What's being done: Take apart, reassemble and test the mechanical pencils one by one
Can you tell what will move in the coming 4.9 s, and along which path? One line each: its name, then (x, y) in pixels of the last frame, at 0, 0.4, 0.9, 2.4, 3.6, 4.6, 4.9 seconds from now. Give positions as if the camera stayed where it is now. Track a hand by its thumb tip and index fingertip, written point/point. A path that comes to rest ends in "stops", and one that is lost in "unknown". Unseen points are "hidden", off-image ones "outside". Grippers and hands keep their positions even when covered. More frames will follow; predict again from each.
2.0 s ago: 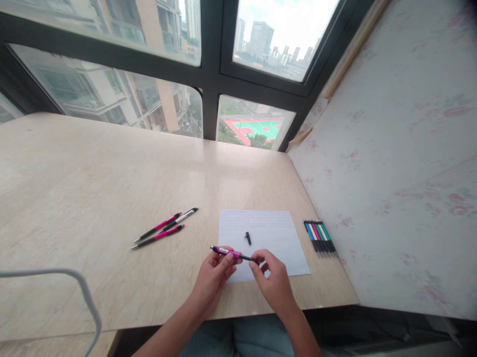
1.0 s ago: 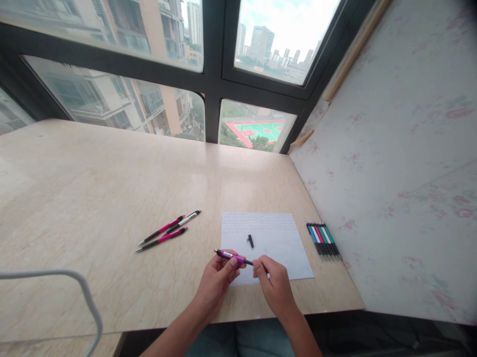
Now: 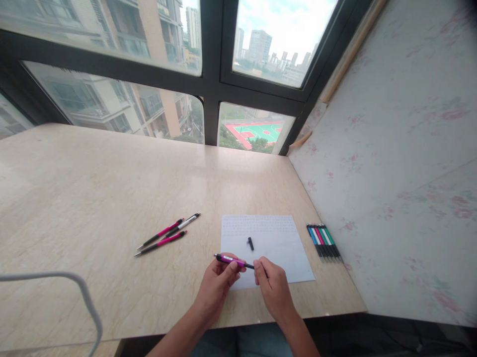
purple mechanical pencil: (237, 262) (234, 258) (233, 257) (242, 265) (230, 253) (235, 257) (235, 256)
black pencil grip sleeve: (251, 245) (251, 245) (262, 242) (260, 271) (242, 255) (249, 260) (249, 260)
small metal pencil tip cone: (248, 243) (248, 243) (248, 243) (248, 243) (253, 245) (257, 261) (257, 261)
left hand: (238, 261)/(236, 259) (233, 257)/(232, 256) (231, 255)/(231, 253) (241, 265)/(239, 261) (229, 252)/(228, 250) (235, 258)/(232, 254) (234, 258)/(231, 253)
right hand: (257, 261)/(258, 281) (258, 247)/(256, 245) (264, 247)/(263, 247) (262, 271)/(258, 268) (254, 248)/(252, 248) (258, 254)/(254, 261) (259, 256)/(255, 256)

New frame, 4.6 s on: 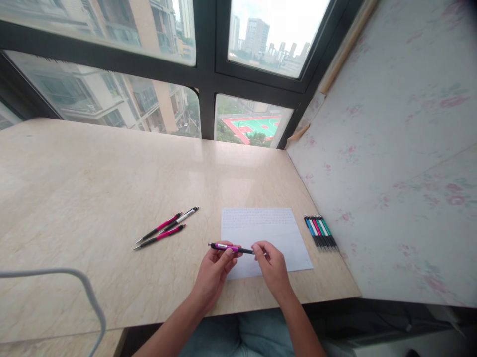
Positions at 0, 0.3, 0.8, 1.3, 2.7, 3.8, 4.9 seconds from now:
purple mechanical pencil: (233, 249) (233, 248) (234, 250) (236, 251) (237, 255) (260, 251) (278, 237)
left hand: (233, 250)/(230, 246) (232, 249)/(230, 246) (233, 251)/(232, 247) (234, 249)/(233, 246) (242, 259)/(239, 261) (252, 270)/(250, 268) (232, 257)/(235, 247)
right hand: (256, 246)/(252, 252) (257, 247)/(253, 248) (255, 251)/(256, 268) (256, 254)/(253, 261) (242, 272)/(237, 254) (258, 253)/(272, 227) (279, 235)/(292, 221)

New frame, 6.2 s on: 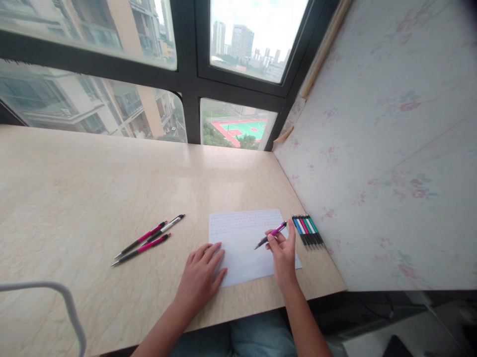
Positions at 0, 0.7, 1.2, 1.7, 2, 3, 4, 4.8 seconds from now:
purple mechanical pencil: (271, 236) (267, 238) (259, 236) (253, 237) stops
right hand: (271, 235)/(289, 222) (260, 228)/(264, 239) (245, 225)/(242, 234) (241, 228)/(246, 242) (241, 228)/(247, 241) (242, 228)/(246, 241) (246, 224)/(245, 233) (243, 227)/(247, 240)

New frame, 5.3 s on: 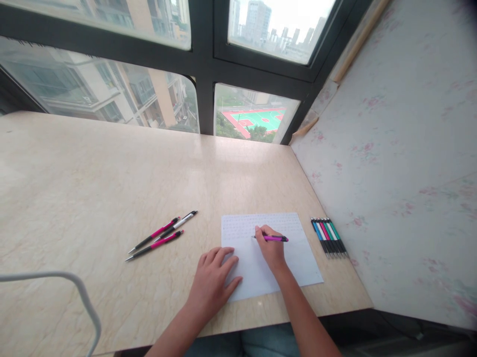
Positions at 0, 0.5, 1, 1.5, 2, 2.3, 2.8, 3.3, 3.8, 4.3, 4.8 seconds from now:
purple mechanical pencil: (270, 237) (270, 237) (270, 238) (270, 238) (270, 238) (281, 237) (271, 239) stops
right hand: (257, 228)/(262, 242) (258, 228)/(262, 242) (258, 228)/(261, 242) (258, 228)/(262, 242) (258, 228)/(262, 242) (268, 224)/(264, 231) (258, 229)/(264, 244) stops

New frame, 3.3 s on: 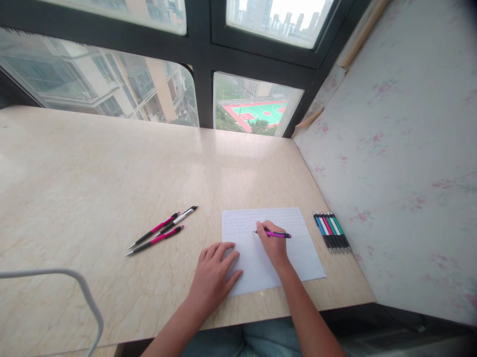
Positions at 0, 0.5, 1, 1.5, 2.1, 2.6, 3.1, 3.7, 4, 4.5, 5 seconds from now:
purple mechanical pencil: (272, 234) (272, 234) (271, 233) (271, 232) (289, 230) (270, 245) (253, 269) (250, 281) (247, 277) (239, 270) (226, 260)
left hand: (236, 270)/(239, 259) (235, 269)/(239, 258) (236, 269)/(239, 258) (236, 269)/(239, 258) (236, 269)/(239, 259) (236, 265)/(239, 255) (250, 278)/(253, 278) (252, 287)/(253, 285) (251, 282)/(251, 282) (246, 274)/(246, 267) (238, 263)/(234, 260)
right hand: (259, 223)/(264, 238) (260, 223)/(264, 238) (260, 223)/(264, 238) (260, 223)/(266, 237) (279, 216)/(273, 227) (272, 233)/(264, 238) (252, 257)/(253, 234) (251, 268)/(247, 247) (250, 266)/(248, 244) (249, 265)/(247, 241) (249, 263)/(245, 270)

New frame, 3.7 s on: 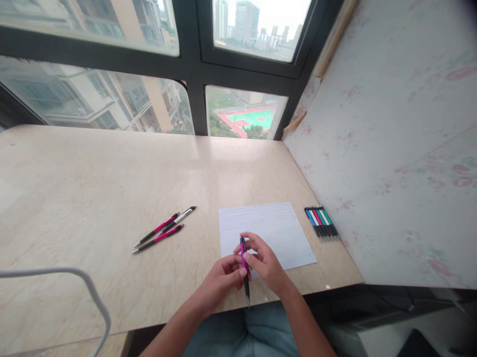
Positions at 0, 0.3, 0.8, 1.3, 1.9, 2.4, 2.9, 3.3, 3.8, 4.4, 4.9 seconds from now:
purple mechanical pencil: (245, 266) (242, 263) (235, 257) (223, 250) (230, 249) (230, 248) (229, 249) (234, 253) (292, 225) (308, 218) (310, 218)
left hand: (247, 271)/(249, 271) (246, 266)/(247, 268) (241, 260)/(242, 255) (234, 251)/(231, 250) (227, 247)/(224, 233) (227, 247)/(225, 234) (227, 247)/(218, 228) (233, 252)/(229, 240) (239, 263)/(244, 251) stops
right hand: (246, 254)/(241, 237) (245, 254)/(243, 235) (244, 252)/(241, 232) (244, 251)/(241, 259) (248, 251)/(249, 254) (248, 251)/(249, 253) (248, 253)/(248, 255) (242, 264)/(237, 259) (294, 234)/(293, 234) (311, 227)/(312, 228) (313, 226)/(313, 227)

